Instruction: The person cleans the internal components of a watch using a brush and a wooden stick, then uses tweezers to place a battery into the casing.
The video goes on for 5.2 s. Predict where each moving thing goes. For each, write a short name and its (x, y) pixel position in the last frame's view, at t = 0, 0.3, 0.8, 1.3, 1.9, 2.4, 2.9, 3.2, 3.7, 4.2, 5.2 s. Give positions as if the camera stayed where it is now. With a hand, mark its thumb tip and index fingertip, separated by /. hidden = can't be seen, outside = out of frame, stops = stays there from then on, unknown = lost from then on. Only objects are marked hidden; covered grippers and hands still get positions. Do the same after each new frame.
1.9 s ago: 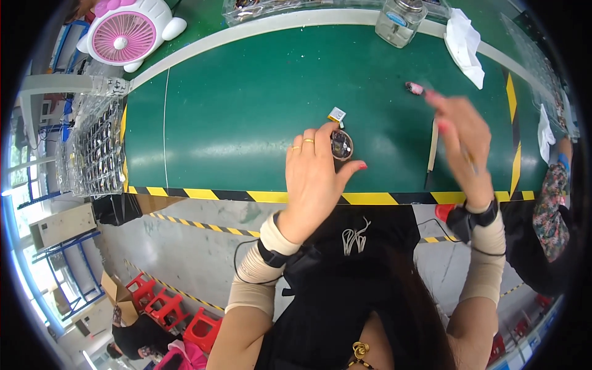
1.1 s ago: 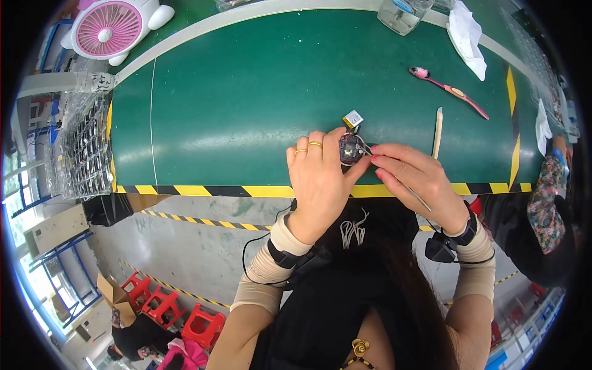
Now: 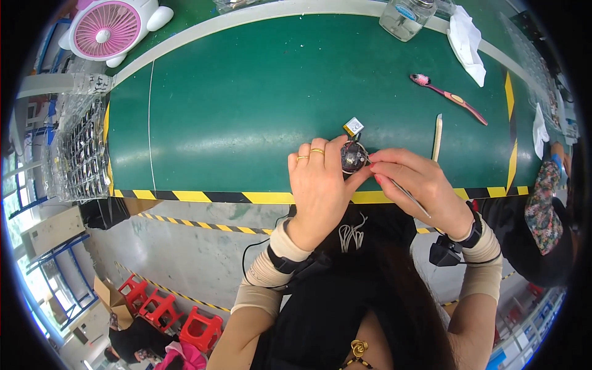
round watch casing with attached battery: (353, 157) (358, 164) (366, 160) (368, 157) (369, 155) (368, 156) (369, 156) (365, 156) stops
metal tweezers: (400, 187) (403, 193) (404, 194) (408, 189) (409, 190) (414, 181) (416, 185) (466, 170) (489, 103) stops
wooden stick with black end: (437, 147) (437, 147) (437, 147) (437, 147) (437, 147) (437, 147) (437, 147) (437, 147) (437, 147) (431, 138) (389, 181)
left hand: (363, 168)/(341, 137) (360, 182)/(367, 143) (363, 180)/(353, 138) (371, 174)/(366, 138) (368, 171)/(367, 139) (370, 173)/(369, 139) (372, 175)/(368, 140) (372, 176)/(365, 139) (372, 174)/(363, 137) (372, 172)/(363, 135) (360, 160)/(357, 134)
right hand: (383, 182)/(377, 170) (384, 186)/(378, 174) (384, 183)/(379, 168) (386, 178)/(380, 165) (386, 178)/(379, 167) (390, 174)/(379, 163) (390, 177)/(380, 164) (446, 153)/(445, 140) (487, 97)/(484, 82) (432, 145)/(426, 136) (365, 167)/(365, 156)

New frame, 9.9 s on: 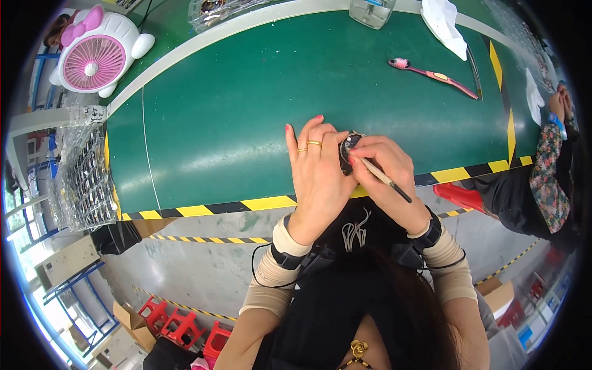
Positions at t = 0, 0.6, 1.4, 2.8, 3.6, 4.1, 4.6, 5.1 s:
wooden stick with black end: (381, 176) (381, 175) (379, 184) (396, 170) (386, 171) (388, 169) (391, 165) (391, 175)
right hand: (356, 157)/(359, 149) (356, 160)/(359, 150) (355, 170)/(355, 163) (365, 164)/(366, 152) (359, 159)/(359, 147) (360, 159)/(361, 145) (366, 159)/(363, 148) (366, 168)/(362, 156)

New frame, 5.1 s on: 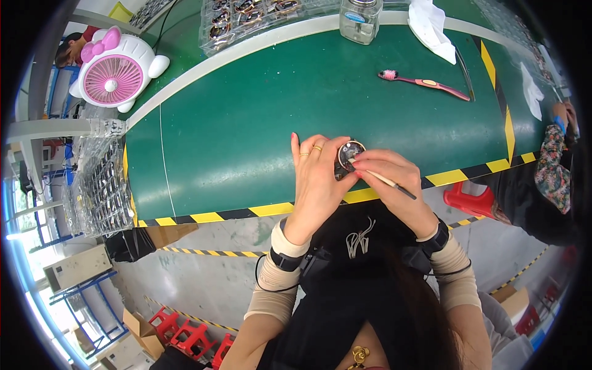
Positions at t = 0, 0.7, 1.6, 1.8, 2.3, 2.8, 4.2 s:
round watch casing with attached battery: (352, 155) (361, 151) (365, 150) stops
wooden stick with black end: (385, 179) (405, 163) (403, 161) (401, 167) (403, 171) (405, 166) (403, 156)
left hand: (353, 171)/(346, 140) (360, 168)/(339, 133) (366, 164)/(361, 132) (367, 165)/(362, 132) (370, 165)/(366, 130) (369, 163)/(365, 128) (371, 164)/(361, 133)
right hand: (362, 174)/(357, 163) (378, 157)/(377, 145) (378, 155)/(377, 144) (374, 158)/(376, 147) (381, 153)/(383, 148) (380, 152)/(383, 146) (374, 147)/(376, 142)

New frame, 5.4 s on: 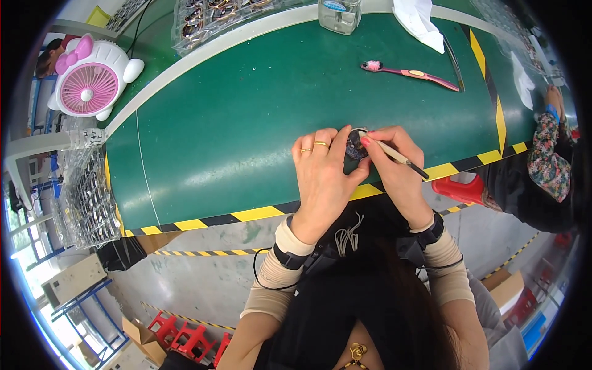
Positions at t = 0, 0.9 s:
wooden stick with black end: (394, 154) (388, 171)
left hand: (358, 159)/(347, 127) (359, 162)/(360, 134)
right hand: (365, 141)/(367, 136) (361, 164)/(364, 156)

